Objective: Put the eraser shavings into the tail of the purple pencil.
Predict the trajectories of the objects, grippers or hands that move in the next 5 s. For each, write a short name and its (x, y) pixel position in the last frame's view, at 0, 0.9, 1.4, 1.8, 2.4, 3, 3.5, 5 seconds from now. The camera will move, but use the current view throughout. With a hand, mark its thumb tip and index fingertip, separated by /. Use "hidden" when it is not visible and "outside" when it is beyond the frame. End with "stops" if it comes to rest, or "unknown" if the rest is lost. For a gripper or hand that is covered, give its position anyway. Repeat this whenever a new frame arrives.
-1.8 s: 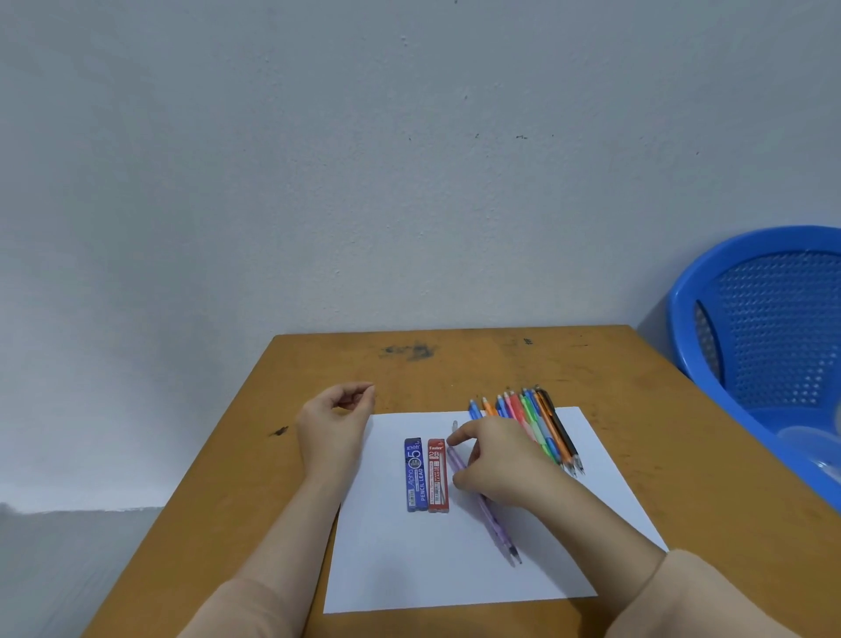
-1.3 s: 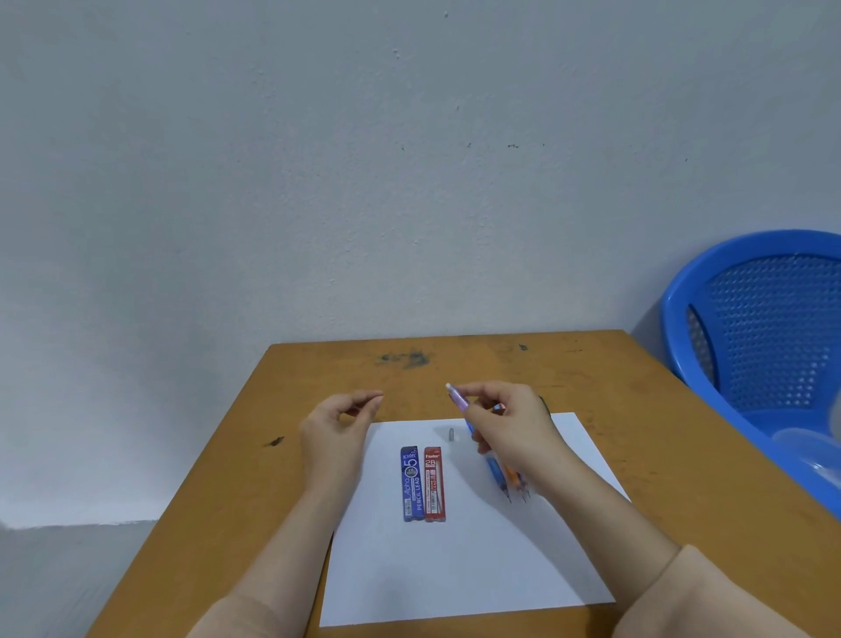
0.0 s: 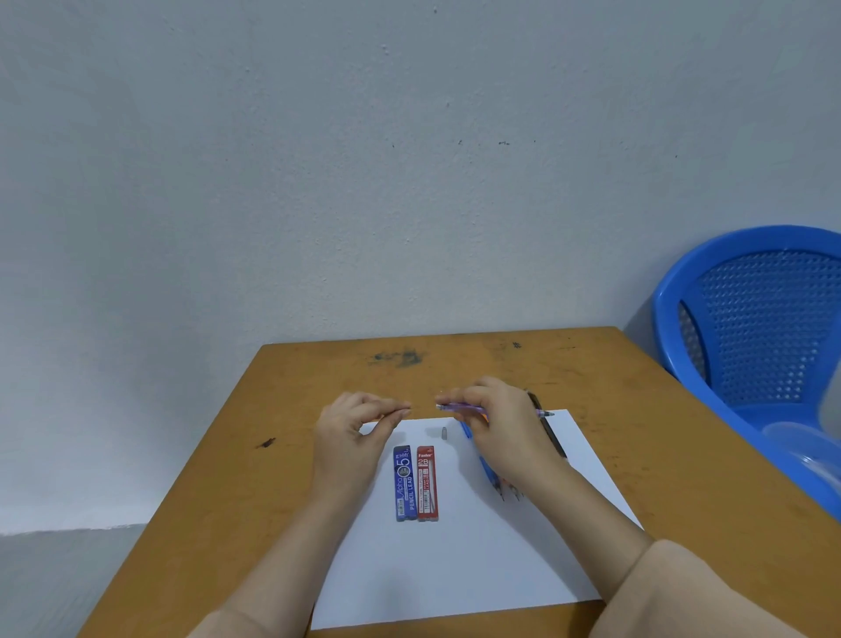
purple mechanical pencil: (481, 410) (480, 411) (480, 411) (479, 410) (464, 414) (460, 403) (467, 381) (413, 393)
left hand: (406, 408)/(404, 385) (405, 410)/(411, 403) (406, 409)/(408, 407) (409, 409)/(412, 405) (419, 409)/(415, 379) (420, 412)/(418, 368) (426, 413)/(423, 369) (399, 408)/(404, 385)
right hand: (462, 403)/(435, 391) (464, 405)/(434, 393) (460, 407)/(434, 394) (463, 407)/(434, 393) (445, 410)/(426, 388) (447, 396)/(435, 378) (457, 380)/(448, 350) (443, 421)/(432, 414)

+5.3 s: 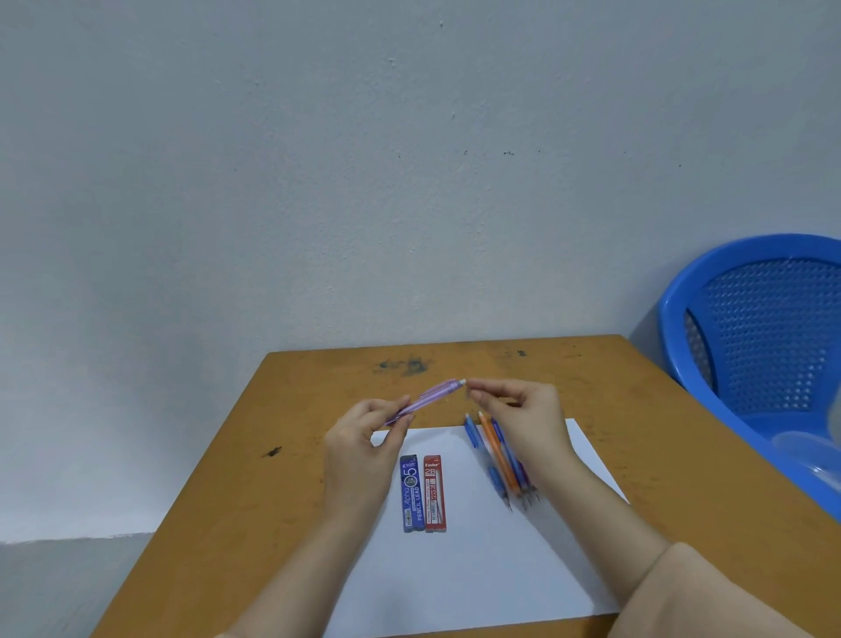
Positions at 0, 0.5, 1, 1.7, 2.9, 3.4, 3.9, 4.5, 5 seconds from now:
purple mechanical pencil: (420, 403) (427, 403) (429, 402) (481, 404) (500, 408) (501, 405) (492, 396) (487, 406) (480, 450)
left hand: (407, 417)/(411, 395) (412, 419)/(416, 396) (416, 417)/(418, 390) (452, 445)/(455, 427) (398, 399)/(468, 451) (443, 421)/(466, 447) (460, 447)/(465, 425) (434, 433)/(437, 413) (375, 426)/(359, 404)
right hand: (470, 388)/(464, 378) (483, 372)/(480, 359) (477, 374)/(476, 363) (511, 358)/(500, 360) (547, 367)/(542, 387) (550, 359)/(536, 380) (506, 350)/(482, 342) (481, 383)/(495, 343) (459, 427)/(459, 393)

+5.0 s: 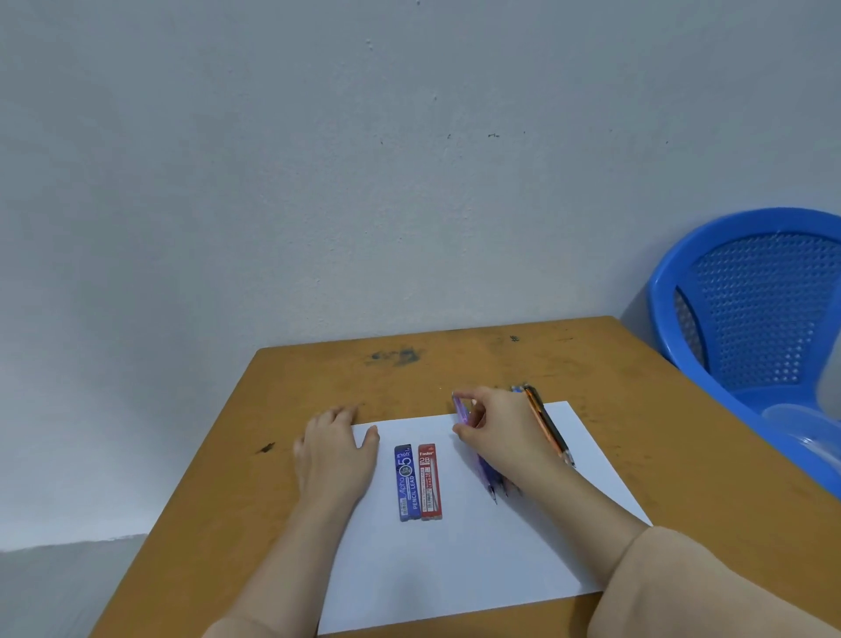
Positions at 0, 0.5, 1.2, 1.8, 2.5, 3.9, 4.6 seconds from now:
purple mechanical pencil: (473, 437) (468, 426) (464, 421) (461, 416) (461, 416) (443, 470) (416, 481)
blue pencil lead case: (407, 483) (407, 483) (407, 483) (377, 489) (374, 489) (378, 500) (378, 500)
red pencil lead case: (430, 481) (430, 481) (430, 481) (402, 486) (397, 485) (398, 495) (398, 495)
bunch of colorful mechanical pencils: (537, 426) (537, 426) (537, 426) (537, 426) (537, 426) (511, 465) (488, 490)
left hand: (368, 418)/(351, 397) (368, 419)/(351, 397) (394, 421)/(390, 417) (389, 464)/(390, 444) (384, 446)/(383, 432) (452, 450)/(470, 430) (447, 456)/(457, 417)
right hand: (452, 415)/(451, 381) (456, 418)/(449, 394) (430, 451)/(419, 423) (398, 482)/(393, 449) (398, 469)/(392, 444) (507, 424)/(483, 401) (458, 441)/(450, 395)

